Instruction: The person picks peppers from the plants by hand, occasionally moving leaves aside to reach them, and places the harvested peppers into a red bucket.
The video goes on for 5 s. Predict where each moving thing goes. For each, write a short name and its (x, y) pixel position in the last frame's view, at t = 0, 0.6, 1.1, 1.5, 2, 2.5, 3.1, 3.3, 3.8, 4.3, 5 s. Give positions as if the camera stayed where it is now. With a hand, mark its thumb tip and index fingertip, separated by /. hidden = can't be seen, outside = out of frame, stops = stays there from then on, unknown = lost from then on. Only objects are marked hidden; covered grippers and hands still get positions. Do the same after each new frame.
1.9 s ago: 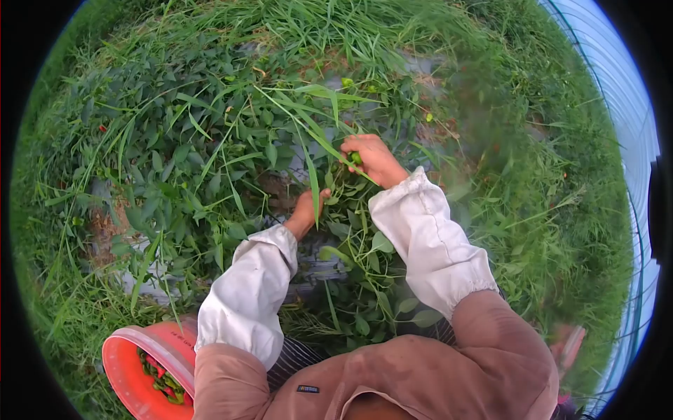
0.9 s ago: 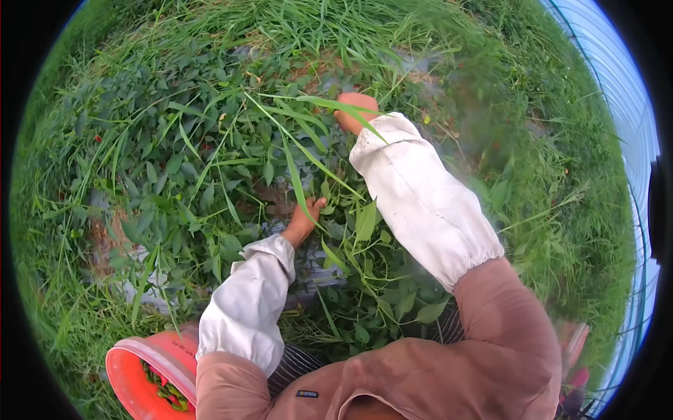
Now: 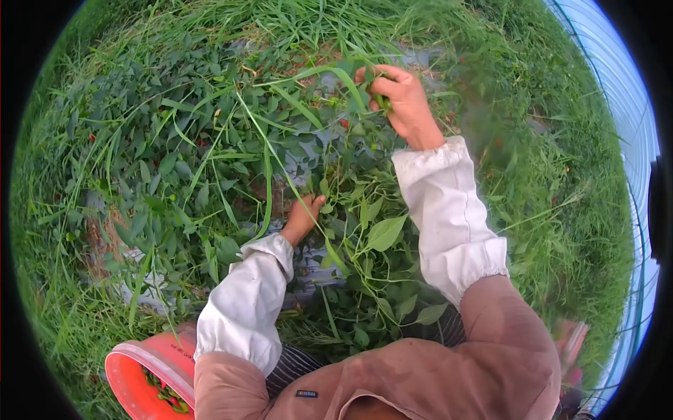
handful of green peppers: (381, 100) (392, 104) (401, 107) outside hidden hidden hidden hidden hidden hidden hidden
leafy pepper plant: hidden hidden hidden (341, 111) (341, 111) (341, 111) (388, 116) (305, 53) (307, 130) (332, 146) (328, 144)
left hand: (323, 197)/(317, 201) (321, 200)/(316, 205) (322, 192)/(317, 196) (321, 195)/(316, 196) (308, 197)/(301, 198) (374, 167)/(360, 148) (370, 133)/(359, 120) (301, 90)/(305, 90) (319, 141)/(318, 132) (330, 138)/(329, 127) (342, 142)/(341, 128)
right hand: (365, 89)/(353, 79) (335, 105)/(337, 100) (388, 77)/(385, 73) outside/(120, 382) (354, 105)/(355, 92) (344, 167)/(348, 154) (359, 180)/(355, 164) (405, 143)/(400, 132) (420, 120)/(416, 111) (352, 140)/(350, 137) (352, 151)/(361, 144)

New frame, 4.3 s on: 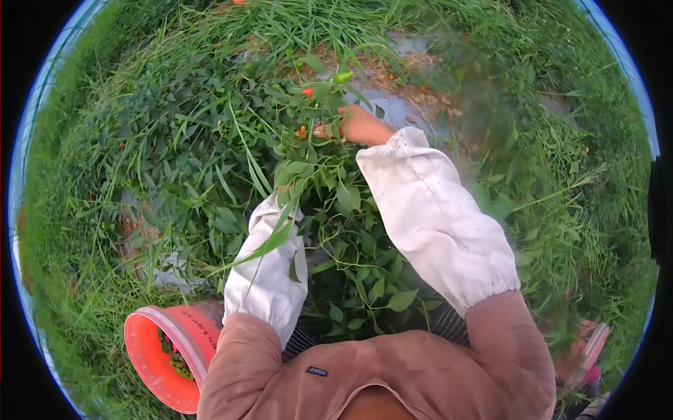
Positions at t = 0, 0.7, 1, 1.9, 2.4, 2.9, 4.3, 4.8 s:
leafy pepper plant: (310, 136) (299, 135) (312, 141) (320, 130) (306, 137) (268, 129) (268, 126) (272, 124)
handful of green and red peppers: (343, 78) (343, 78) (345, 125) (363, 154) (375, 175) (353, 109) hidden (366, 136)
left hand: (309, 130)/(309, 120) (315, 132)/(315, 120) (327, 132)/(328, 120) (313, 112)/(323, 102) (323, 105)/(330, 96) (298, 122)/(306, 111) (289, 181)/(292, 167) (305, 146)/(302, 134)
right hand: (320, 130)/(322, 127) (313, 138)/(326, 132) (327, 149)/(334, 143) (345, 117)/(348, 102) (355, 160)/(334, 133) (337, 114)/(337, 106) (312, 156)/(318, 146) (350, 118)/(334, 113)

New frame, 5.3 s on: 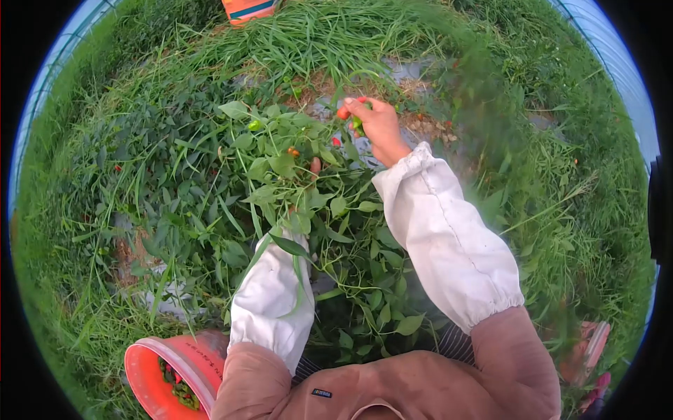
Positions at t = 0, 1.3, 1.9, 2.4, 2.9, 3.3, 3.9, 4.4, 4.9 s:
leafy pepper plant: (282, 155) (279, 168) (270, 164) (273, 155) (480, 142) (480, 142) (480, 142) (480, 142) hidden
handful of green and red peppers: (355, 120) (375, 258) hidden hidden (459, 208) (345, 348) (337, 387) outside hidden
green pepper: hidden hidden hidden hidden hidden (363, 139) (363, 139) (358, 138) (390, 128)
left hand: (290, 169)/(302, 161) (286, 153)/(306, 148) (277, 160)/(297, 151) (290, 145)/(305, 144) (425, 156)/(416, 146) (332, 303)/(380, 284) (322, 370)/(337, 338) (154, 411)/(135, 404) (206, 354)/(199, 341)
right hand: (347, 102)/(346, 111) (360, 243)/(367, 260) (343, 144)/(341, 141) (357, 145)/(359, 149) (458, 193)/(454, 199) (367, 354)/(362, 337) (339, 416)/(322, 367) (360, 136)/(362, 140) (384, 113)/(377, 115)

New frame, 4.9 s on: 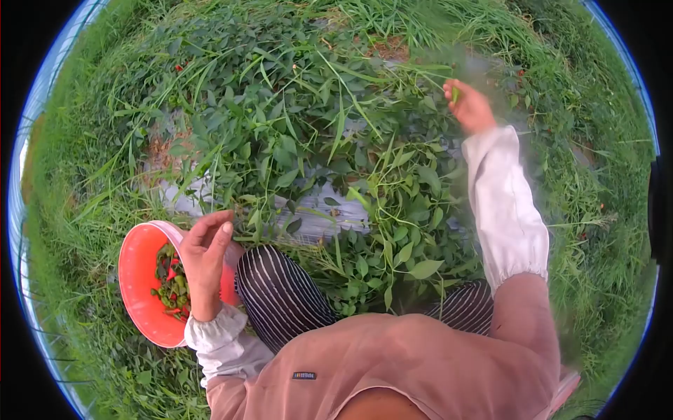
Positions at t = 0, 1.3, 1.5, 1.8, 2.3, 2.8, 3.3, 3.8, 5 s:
handful of green peppers: hidden hidden hidden hidden (180, 173) (203, 210) (276, 180) hidden (151, 266)
left hand: (227, 228)/(224, 215) (205, 172)/(194, 171) (211, 176)/(199, 184) (210, 174)/(198, 177) (183, 180)/(191, 175) (190, 196)/(188, 185) (277, 163)/(281, 162) (280, 145)/(261, 139) (154, 268)/(143, 265)
right hand: (453, 81)/(446, 81) (328, 202)/(326, 197) (337, 183)/(331, 171) (348, 168)/(346, 159) (356, 165)/(354, 158) (359, 169)/(356, 163) stops

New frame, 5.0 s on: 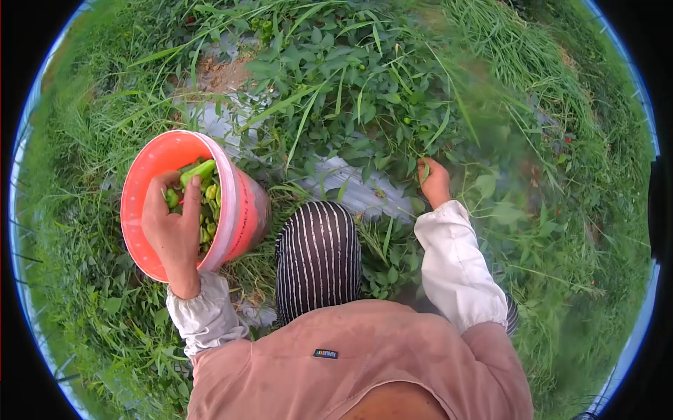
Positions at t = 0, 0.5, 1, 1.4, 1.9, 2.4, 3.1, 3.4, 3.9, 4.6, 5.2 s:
handful of green peppers: hidden hidden hidden (313, 149) hidden hidden (305, 166) hidden hidden hidden (319, 147)
left hand: (195, 183)/(180, 175) (309, 135)/(314, 131) (315, 118)/(319, 126) (309, 137)/(311, 131) (292, 150)/(291, 151) (339, 133)/(340, 134) (315, 147)/(314, 150) (329, 158)/(319, 144) (304, 144)/(306, 140) (368, 159)/(364, 158) (327, 135)/(329, 134)
right hand: (421, 166)/(420, 160) (417, 175)/(418, 173) (333, 126)/(328, 120) (327, 98)/(325, 105) (379, 97)/(374, 103) (359, 112)/(362, 118) (384, 110)/(382, 113) (353, 113)/(354, 122) (379, 109)/(369, 114) (372, 121)/(365, 121) (370, 125)/(361, 129)

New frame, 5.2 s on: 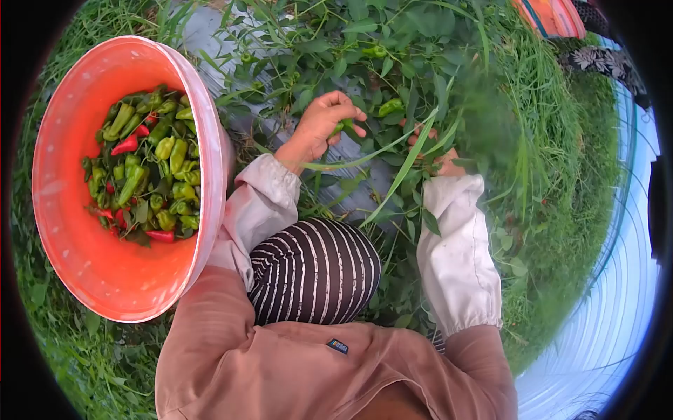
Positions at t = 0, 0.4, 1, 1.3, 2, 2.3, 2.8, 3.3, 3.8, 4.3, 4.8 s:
red plastic bucket: (130, 178) (130, 178) (130, 178) (130, 178) (123, 159) (126, 165) (68, 158) (75, 89) stops
handful of green peppers: (343, 127) (386, 109) (375, 182) (341, 344) hidden hidden hidden hidden hidden hidden hidden
small green pepper: hidden hidden hidden hidden hidden hidden hidden hidden (237, 61) (178, 118) hidden
left hand: (362, 117)/(363, 116) (390, 118)/(383, 102) (408, 164)/(394, 162) (349, 350)/(330, 324) (56, 265)/(45, 228) (70, 284)/(45, 235) unknown
right hand: (414, 127)/(400, 126) (407, 131)/(397, 125) (412, 124)/(404, 125) (404, 131)/(400, 129) (408, 140)/(404, 133) (363, 158)/(372, 139) (121, 210)/(131, 174) (409, 117)/(408, 104) (402, 157)/(403, 140) (396, 154)/(395, 139) (394, 159)/(394, 141)

